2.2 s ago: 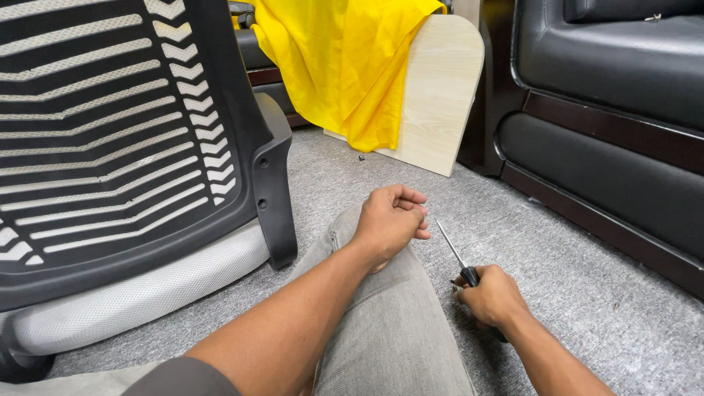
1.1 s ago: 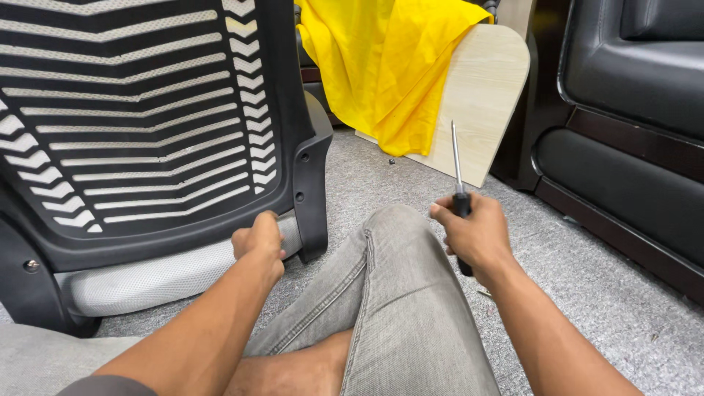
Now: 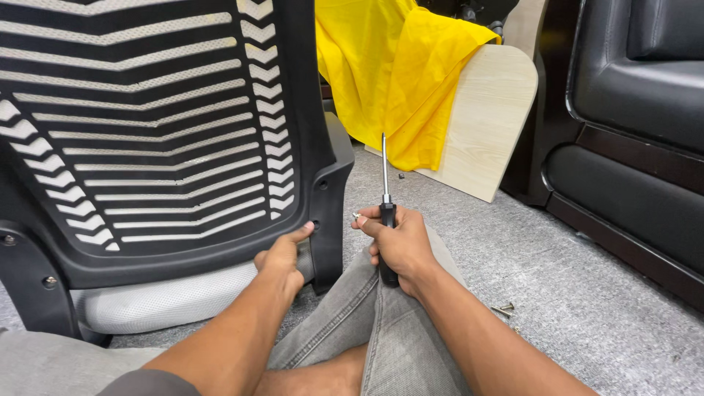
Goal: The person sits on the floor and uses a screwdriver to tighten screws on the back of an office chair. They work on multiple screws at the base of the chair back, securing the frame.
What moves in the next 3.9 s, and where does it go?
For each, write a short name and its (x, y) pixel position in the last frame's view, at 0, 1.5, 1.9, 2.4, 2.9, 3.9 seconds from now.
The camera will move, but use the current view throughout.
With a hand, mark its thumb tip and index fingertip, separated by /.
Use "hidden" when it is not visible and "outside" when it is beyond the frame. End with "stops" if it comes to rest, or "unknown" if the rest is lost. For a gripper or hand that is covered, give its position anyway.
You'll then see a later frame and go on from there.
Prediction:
black-handled screwdriver: (387, 210) (342, 205) (341, 204) (341, 202) (344, 206) (338, 237)
silver screw: (356, 216) (319, 222) (320, 222) (316, 220) (311, 217) (311, 217)
right hand: (362, 221)/(360, 218) (328, 224)/(332, 221) (326, 222)/(332, 221) (321, 221)/(336, 223) (340, 233)/(345, 228) (345, 254)/(355, 233)

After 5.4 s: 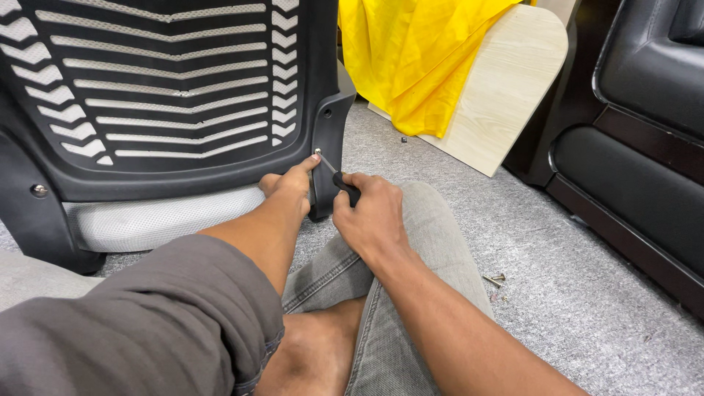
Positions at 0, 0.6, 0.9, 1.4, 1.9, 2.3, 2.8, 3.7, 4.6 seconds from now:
black-handled screwdriver: (341, 179) (341, 166) (345, 165) (343, 172) stops
right hand: (344, 195)/(346, 176) (346, 165)/(360, 170) (350, 168)/(365, 167) (354, 171)/(367, 171) (346, 177)/(363, 173) (339, 187)/(348, 170) (344, 175)/(352, 185) (354, 167)/(349, 176) (349, 170)/(344, 186)

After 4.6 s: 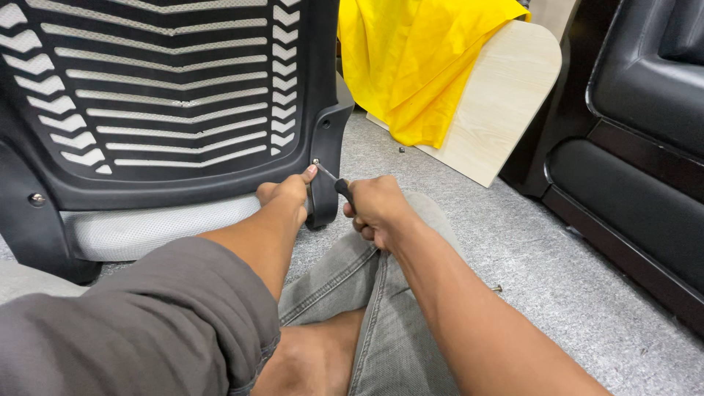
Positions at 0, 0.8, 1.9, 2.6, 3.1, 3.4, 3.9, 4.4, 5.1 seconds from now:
black-handled screwdriver: (342, 187) (332, 178) (333, 174) (332, 174) (339, 183) (336, 177) (336, 183) (335, 170) (341, 179)
left hand: (311, 168)/(292, 184) (314, 167)/(295, 185) (313, 167)/(292, 184) (315, 167)/(289, 187) (311, 168)/(293, 186) (315, 168)/(291, 188) (311, 171)/(287, 188) (315, 170)/(294, 188) (310, 171)/(275, 191)
right hand: (348, 182)/(343, 199) (346, 203)/(346, 200) (337, 185)/(345, 180) (338, 186)/(348, 182) (345, 184)/(341, 195) (343, 183)/(348, 175) (343, 181)/(344, 191) (344, 175)/(355, 163) (349, 177)/(346, 183)

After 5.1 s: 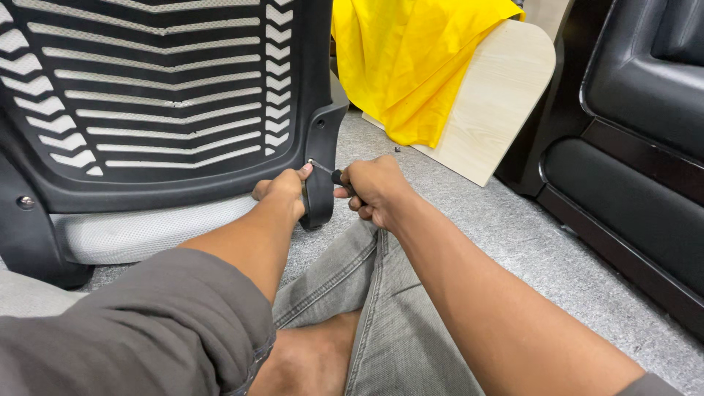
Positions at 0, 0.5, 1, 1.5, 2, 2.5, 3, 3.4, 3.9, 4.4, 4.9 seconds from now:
black-handled screwdriver: (338, 177) (318, 166) (342, 172) (331, 175) (336, 180) (333, 175) (332, 176) (328, 176) (339, 180) (329, 176) (336, 187)
left hand: (306, 169)/(271, 189) (305, 172)/(284, 183) (305, 170)/(282, 187) (290, 161)/(278, 188) stops
right hand: (345, 176)/(343, 181) (321, 195)/(322, 189) (345, 165)/(343, 168) (337, 199)/(342, 184) (342, 172)/(340, 175) (343, 189)/(348, 186) (334, 181)/(336, 186) (338, 182)/(347, 179) (345, 187)/(349, 192) (340, 175)/(350, 178) (344, 200)/(351, 199)

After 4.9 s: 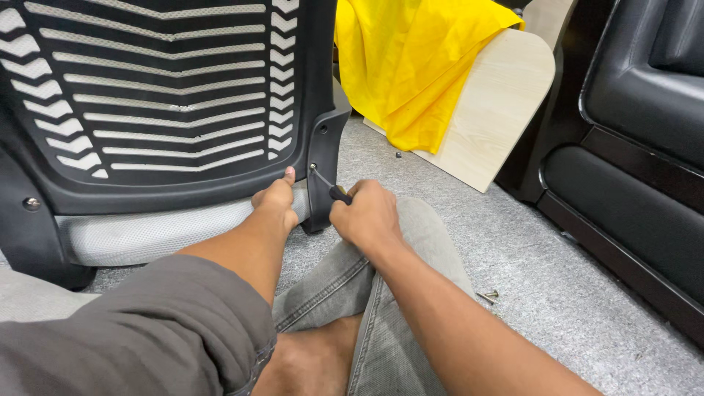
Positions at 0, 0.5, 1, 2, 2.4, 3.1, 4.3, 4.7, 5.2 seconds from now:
black-handled screwdriver: (337, 192) (335, 191) (334, 181) (329, 190) (335, 189) (336, 192) (323, 197) (320, 181) (333, 194)
right hand: (345, 206)/(351, 205) (344, 185)/(337, 196) (341, 181)/(351, 186) (339, 188)/(332, 195) (340, 200)/(343, 199) (337, 199)/(340, 200) (315, 183)/(318, 188) (328, 203)/(333, 193) (346, 194)/(338, 198)

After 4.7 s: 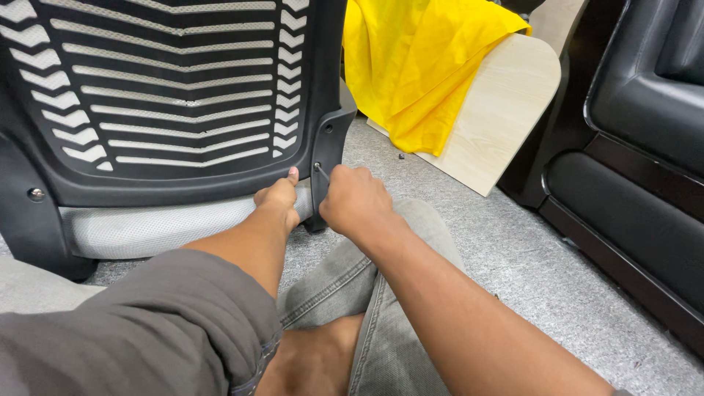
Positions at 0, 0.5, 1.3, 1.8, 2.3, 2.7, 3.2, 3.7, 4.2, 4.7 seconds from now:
black-handled screwdriver: (328, 179) (340, 192) (346, 185) (346, 179) (343, 192) (344, 187) (338, 185) (343, 190) (338, 186) (339, 192)
right hand: (335, 201)/(341, 191) (353, 193)/(344, 196) (358, 181)/(348, 186) (358, 184)/(363, 187) (350, 184)/(342, 190) (352, 198)/(354, 196) (340, 192)/(341, 196) (355, 189)/(345, 192) (353, 203)/(358, 199) (338, 204)/(344, 205)

